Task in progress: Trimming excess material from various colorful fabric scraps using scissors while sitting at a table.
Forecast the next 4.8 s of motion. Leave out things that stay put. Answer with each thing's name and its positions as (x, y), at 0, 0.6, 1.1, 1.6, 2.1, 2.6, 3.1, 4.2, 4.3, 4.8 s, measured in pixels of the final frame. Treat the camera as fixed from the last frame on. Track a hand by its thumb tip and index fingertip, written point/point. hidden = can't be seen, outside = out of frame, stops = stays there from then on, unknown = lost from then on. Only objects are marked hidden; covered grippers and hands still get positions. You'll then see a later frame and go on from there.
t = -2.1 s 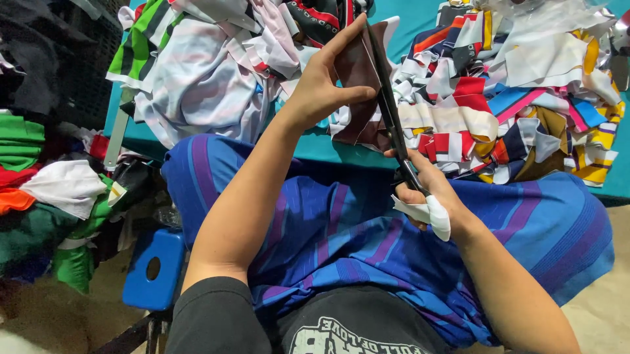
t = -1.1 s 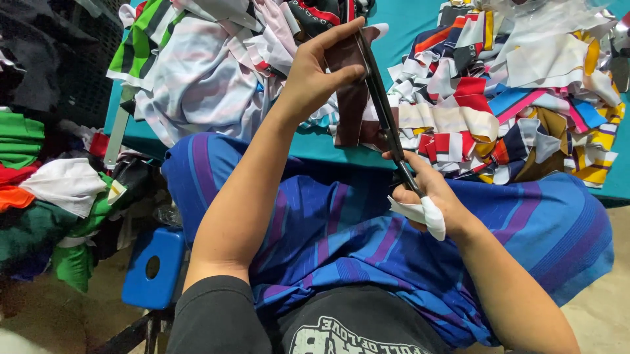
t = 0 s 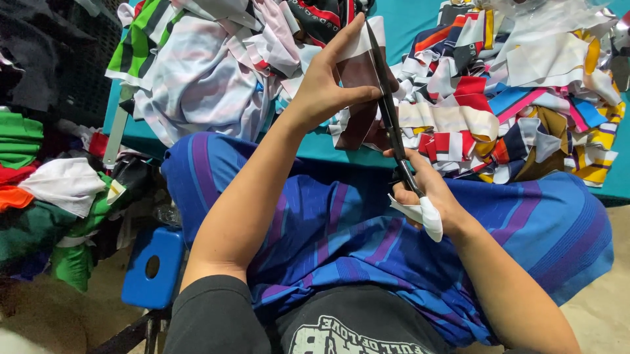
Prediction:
large black-handled scissors: (392, 120) (390, 121) (380, 122) (377, 118) (382, 119) (379, 121) (384, 121) (409, 108) (407, 108) (396, 105)
long brown fabric strip with white ends: (358, 75) (358, 84) (357, 83) (359, 86) (364, 89) (363, 90) (369, 96) (369, 126) (369, 128) (353, 116)
brown and white fabric offcut: (390, 81) (386, 79) (383, 77) (391, 75) (396, 77) (394, 78) (401, 86) (372, 137) stops
left hand: (381, 94)/(364, 16) (374, 70)/(352, 10) (353, 48)/(363, 45) (362, 52)/(380, 56) (368, 58)/(384, 61) (368, 57)/(386, 59) (378, 66)/(397, 72) (383, 125)/(378, 112) (378, 123)/(375, 110) (351, 99)/(352, 94)
right hand: (393, 192)/(383, 157) (389, 191)/(381, 155) (387, 188)/(378, 157) (377, 185)/(373, 150) (372, 181)/(374, 151) (370, 183)/(371, 152) (371, 178)/(375, 150) (413, 149)/(423, 118) (414, 145)/(424, 117) (431, 145)/(456, 112)

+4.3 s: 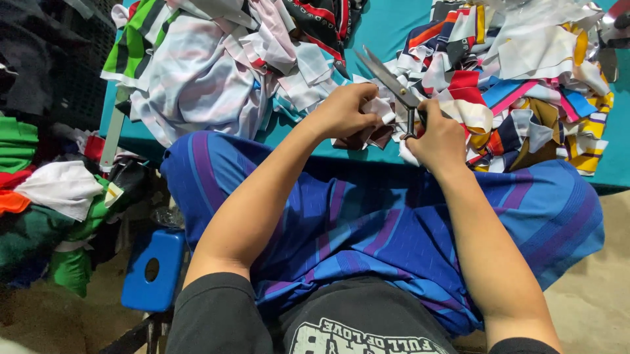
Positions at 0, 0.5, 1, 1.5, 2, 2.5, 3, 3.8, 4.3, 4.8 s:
large black-handled scissors: (408, 99) (399, 87) stops
long brown fabric strip with white ends: (368, 123) (353, 112) (359, 113) (370, 113) (346, 158) (374, 168) (398, 128) (421, 120) (408, 120) (401, 105)
left hand: (377, 118)/(374, 105) (350, 94)/(351, 90) (348, 107)/(372, 91) (377, 84)/(385, 83) (386, 84)/(389, 73) (422, 128)/(422, 135) (413, 131)/(417, 104) (381, 115)/(403, 70) (396, 91)/(399, 93) (341, 92)/(343, 52)
right hand: (412, 139)/(422, 111) (431, 137)/(454, 105) (441, 133)/(460, 108) (365, 139)/(361, 136) (342, 184)/(346, 191) (372, 141)/(366, 150) (412, 109)/(407, 119) (430, 127)/(415, 99) (409, 140)/(398, 104) (437, 127)/(411, 120)

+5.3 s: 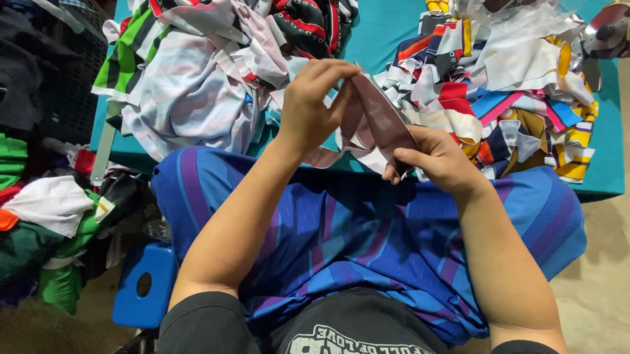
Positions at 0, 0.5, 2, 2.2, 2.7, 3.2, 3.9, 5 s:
long brown fabric strip with white ends: (382, 118) (437, 101) (411, 124) (375, 122) (382, 140) (390, 124) (363, 112) (394, 156)
left hand: (351, 81)/(361, 74) (394, 136)/(399, 106) (375, 117)/(376, 116) (362, 97)/(375, 95) (387, 120)/(396, 118) (382, 115)/(395, 118) (326, 77)/(321, 97) (384, 142)/(400, 111)
right hand: (397, 152)/(380, 143) (448, 128)/(449, 86) (414, 148)/(404, 115) (384, 159)/(371, 147) (341, 193)/(341, 198) (367, 141)/(372, 134) (378, 164)/(378, 172) (399, 159)/(396, 157)

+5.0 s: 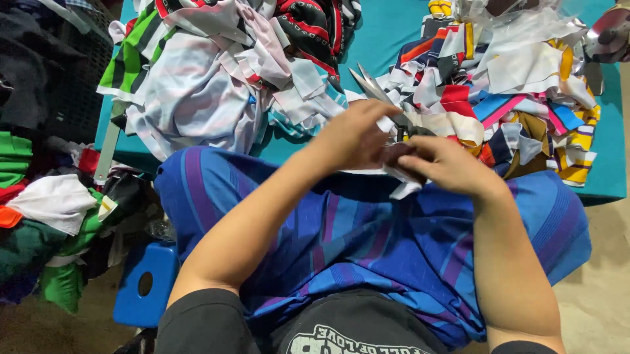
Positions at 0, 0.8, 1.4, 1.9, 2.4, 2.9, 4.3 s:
long brown fabric strip with white ends: (398, 157) (348, 158) (363, 159) (396, 162) (379, 142) (355, 135) (352, 170)
left hand: (388, 144)/(405, 113) (403, 167)/(413, 170) (423, 194)/(436, 194) (413, 130)/(398, 100) (365, 118)/(360, 129) (332, 113)/(338, 112) (361, 119)/(389, 93)
right hand: (403, 161)/(399, 159) (398, 162)/(395, 139) (391, 154)/(383, 143) (404, 152)/(397, 121) (401, 169)/(396, 158) (407, 149)/(408, 148) (404, 168)/(390, 163)

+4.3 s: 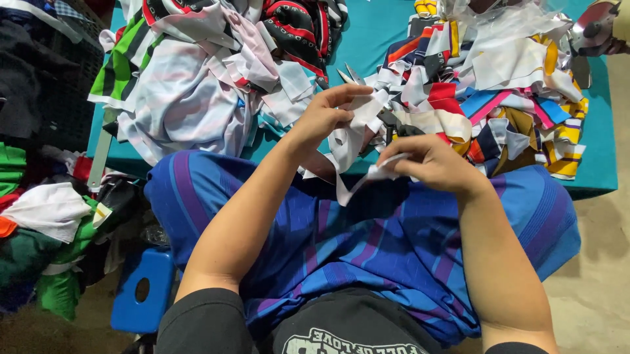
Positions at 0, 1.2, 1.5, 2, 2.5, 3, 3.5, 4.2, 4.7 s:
long brown fabric strip with white ends: (340, 169) (365, 154) (367, 153) (369, 151) (369, 149) (370, 150) (370, 150) (369, 151) (370, 157)
left hand: (348, 118)/(373, 91) (378, 117)/(379, 94) (376, 122)/(379, 107) (373, 118)/(381, 96) (380, 114)/(385, 96) (380, 127)/(387, 99) (381, 122)/(384, 117) (384, 126)/(382, 126) (388, 134)/(387, 137)
right hand: (390, 165)/(377, 160) (376, 133)/(372, 128) (376, 129)/(373, 124) (379, 123)/(384, 119) (377, 124)/(392, 109) (379, 129)/(382, 123) (390, 119)/(389, 122) (388, 129)/(386, 128) (381, 143)/(381, 132)

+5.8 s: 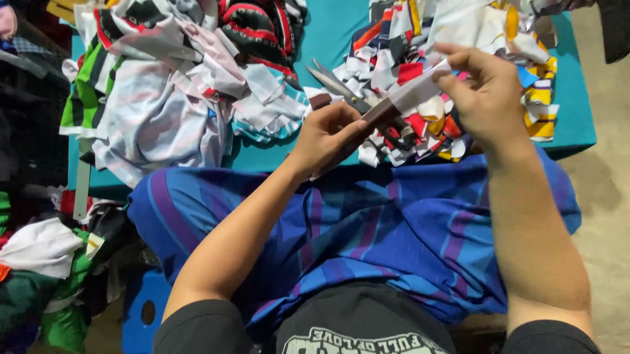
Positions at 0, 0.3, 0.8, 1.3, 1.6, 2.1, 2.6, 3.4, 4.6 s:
long brown fabric strip with white ends: (374, 116) (362, 95) (428, 81) (406, 73) (392, 67) (387, 69) (369, 70) (357, 93) (335, 99)
left hand: (365, 123)/(362, 127) (337, 95)/(342, 104) (317, 150)/(325, 167) (263, 74)/(267, 89) (248, 60)/(244, 80) (261, 63)/(248, 51) (249, 60)/(238, 56) (252, 80)/(245, 76) (239, 88)/(240, 72)
right hand: (437, 75)/(439, 72) (446, 26)/(454, 18) outside (565, 48)/(569, 44) (554, 48)/(557, 49) (539, 59)/(550, 63) (510, 62)/(516, 60) (482, 73)/(489, 68) (451, 76)/(454, 67)

